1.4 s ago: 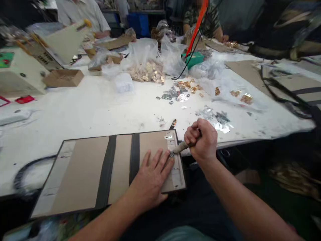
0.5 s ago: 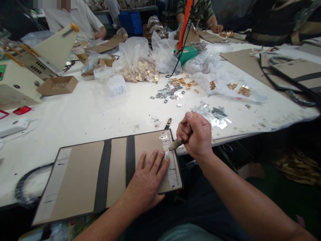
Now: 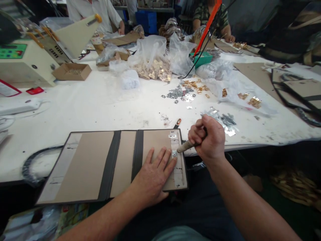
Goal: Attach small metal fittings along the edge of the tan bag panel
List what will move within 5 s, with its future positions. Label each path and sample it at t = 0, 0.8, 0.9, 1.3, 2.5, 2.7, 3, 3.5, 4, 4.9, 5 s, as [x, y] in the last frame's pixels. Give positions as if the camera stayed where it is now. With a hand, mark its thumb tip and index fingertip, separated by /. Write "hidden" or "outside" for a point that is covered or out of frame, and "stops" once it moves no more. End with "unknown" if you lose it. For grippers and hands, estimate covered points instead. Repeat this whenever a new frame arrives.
stubby tape-wrapped hand tool: [186, 145] [174, 158] [173, 154] [168, 151] [172, 131] [171, 127] [169, 121] [169, 130] [175, 124] [180, 138] [182, 140]
left hand: [169, 193]/[177, 159] [169, 194]/[177, 160] [169, 194]/[177, 160] [169, 194]/[177, 162] [174, 131]/[163, 134] [174, 132]/[164, 132] [172, 130]/[165, 134] [171, 128]/[165, 133] [171, 129]/[165, 133] [174, 198]/[178, 164] [173, 192]/[178, 162]
right hand: [203, 117]/[198, 129] [169, 128]/[172, 143] [169, 124]/[173, 140] [156, 130]/[165, 146] [172, 113]/[176, 126] [170, 109]/[175, 124] [173, 96]/[176, 114] [176, 99]/[180, 117] [172, 102]/[175, 119] [177, 109]/[178, 122] [182, 111]/[182, 124]

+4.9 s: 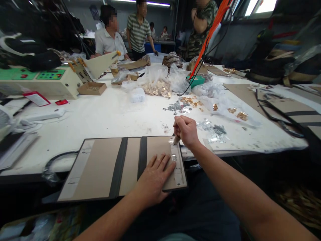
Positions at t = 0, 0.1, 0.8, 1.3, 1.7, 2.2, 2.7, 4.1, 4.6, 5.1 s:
tan bag panel with black strips and handles: [130, 167] [130, 167] [128, 163] [100, 179] outside outside outside hidden [288, 227] [202, 174]
stubby tape-wrapped hand tool: [177, 139] [178, 141] [177, 148] hidden hidden hidden hidden hidden hidden hidden
left hand: [171, 196]/[176, 164] [170, 191]/[176, 163] [165, 194]/[175, 164] [146, 170]/[151, 153] [47, 223]/[88, 165] [72, 222]/[106, 189] [82, 218]/[108, 180] unknown
right hand: [175, 116]/[175, 127] [178, 118]/[178, 128] [175, 133]/[176, 146] [203, 181]/[198, 186] [166, 234]/[146, 226] [203, 180]/[187, 160] [190, 175]/[179, 154] unknown

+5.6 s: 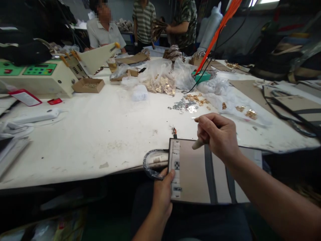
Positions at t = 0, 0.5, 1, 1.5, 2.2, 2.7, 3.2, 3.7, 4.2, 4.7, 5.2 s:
tan bag panel with black strips and handles: [219, 174] [224, 172] [221, 175] [218, 171] [223, 177] [215, 171] [212, 169] [212, 171] [214, 173] [214, 171] [212, 166]
stubby tape-wrapped hand tool: [199, 143] [188, 158] [178, 161] hidden hidden [205, 159] [204, 160] [201, 157] hidden hidden hidden
left hand: [176, 170]/[176, 167] [177, 168]/[176, 165] [177, 168]/[177, 165] [177, 169]/[177, 166] [176, 173]/[175, 168] [151, 167]/[135, 156] [170, 158]/[168, 144] [171, 153]/[170, 142] [170, 159]/[169, 144] stops
right hand: [199, 120]/[195, 125] [203, 133]/[205, 149] [175, 141]/[184, 157] [162, 146]/[176, 159] [183, 150]/[186, 150] [179, 146]/[177, 147] [178, 147]/[176, 149] [177, 148]/[176, 146] [202, 139]/[199, 136] [213, 138]/[210, 136] [216, 136]/[213, 135]

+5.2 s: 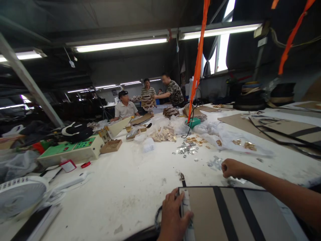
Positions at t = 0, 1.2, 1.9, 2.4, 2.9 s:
tan bag panel with black strips and handles: [237, 218] [247, 237] [252, 238] [246, 234] hidden
stubby tape-wrapped hand tool: hidden [220, 217] [198, 179] [186, 185] hidden
left hand: [188, 217]/[183, 194] [184, 196]/[180, 184] [186, 195]/[184, 194] [187, 196]/[186, 194] unknown
right hand: [228, 176]/[225, 175] [192, 195]/[190, 192] [196, 156]/[202, 168] [184, 165]/[190, 179] [175, 173]/[185, 186]

